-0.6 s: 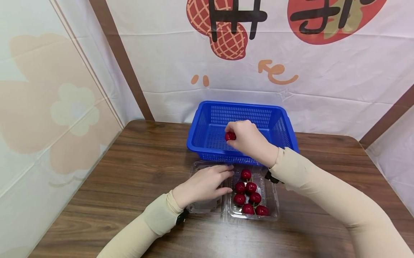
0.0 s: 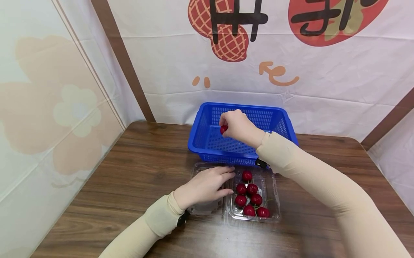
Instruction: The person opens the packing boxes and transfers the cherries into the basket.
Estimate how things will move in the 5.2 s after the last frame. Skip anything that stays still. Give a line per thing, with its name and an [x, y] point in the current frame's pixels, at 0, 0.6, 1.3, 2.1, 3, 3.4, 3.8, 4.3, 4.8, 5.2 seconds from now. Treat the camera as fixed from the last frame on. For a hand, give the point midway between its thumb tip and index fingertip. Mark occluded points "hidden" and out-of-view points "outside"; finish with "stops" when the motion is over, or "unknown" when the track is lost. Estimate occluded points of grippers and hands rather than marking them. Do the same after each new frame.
red cherry: [224, 130] [220, 124] [218, 122] [213, 125] [211, 138] stops
right hand: [213, 131] [210, 127] [209, 123] [204, 127] [202, 135] [203, 137] [203, 137] [203, 137] [202, 134] [202, 126]

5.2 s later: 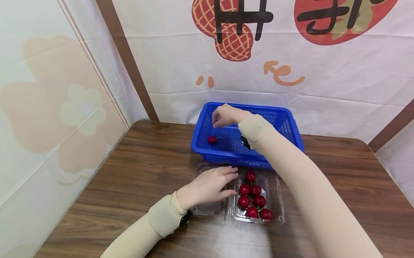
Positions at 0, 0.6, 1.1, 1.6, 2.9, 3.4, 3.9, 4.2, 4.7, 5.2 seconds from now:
right hand: [206, 126] [206, 126] [209, 136] [217, 147] [238, 177] [242, 180] [245, 187] [246, 190] [248, 196] [248, 198]

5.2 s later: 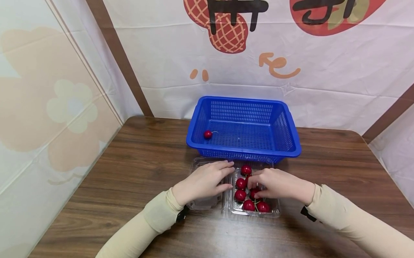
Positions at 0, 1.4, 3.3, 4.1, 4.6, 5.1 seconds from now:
red cherry: [255, 194] [254, 193] [258, 185] [250, 171] [240, 161] [234, 149]
right hand: [244, 194] [244, 196] [248, 187] [238, 173] [230, 164] [223, 152]

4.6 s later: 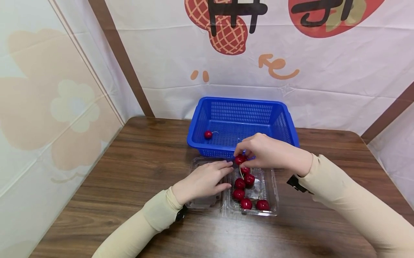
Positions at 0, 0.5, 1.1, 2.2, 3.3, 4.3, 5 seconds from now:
red cherry: [240, 160] [234, 149] [224, 132] [217, 118] [216, 121] [215, 124] [215, 129]
right hand: [230, 163] [223, 151] [214, 135] [207, 121] [207, 123] [207, 126] [206, 130]

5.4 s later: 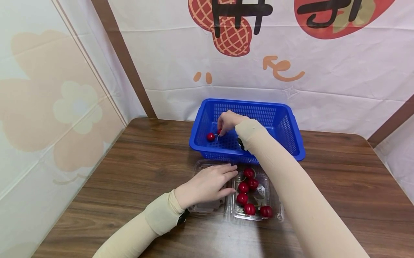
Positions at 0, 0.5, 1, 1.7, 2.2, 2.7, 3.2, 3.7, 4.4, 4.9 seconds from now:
right hand: [211, 132] [211, 135] [209, 135] [208, 136] [208, 135] [208, 130] [207, 123] [209, 121] [217, 134] [225, 150]

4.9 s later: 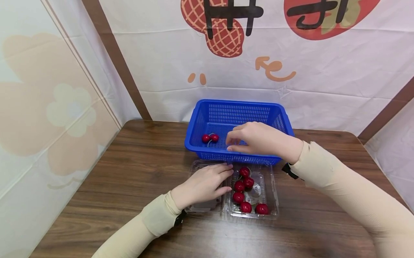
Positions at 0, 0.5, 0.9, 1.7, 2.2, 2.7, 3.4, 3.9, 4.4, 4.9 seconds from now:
red cherry: [262, 209] [262, 209] [262, 209] [262, 209] [262, 209] [260, 208] [260, 204] [260, 200] stops
right hand: [220, 150] [229, 164] [236, 177] [243, 192] [248, 201] stops

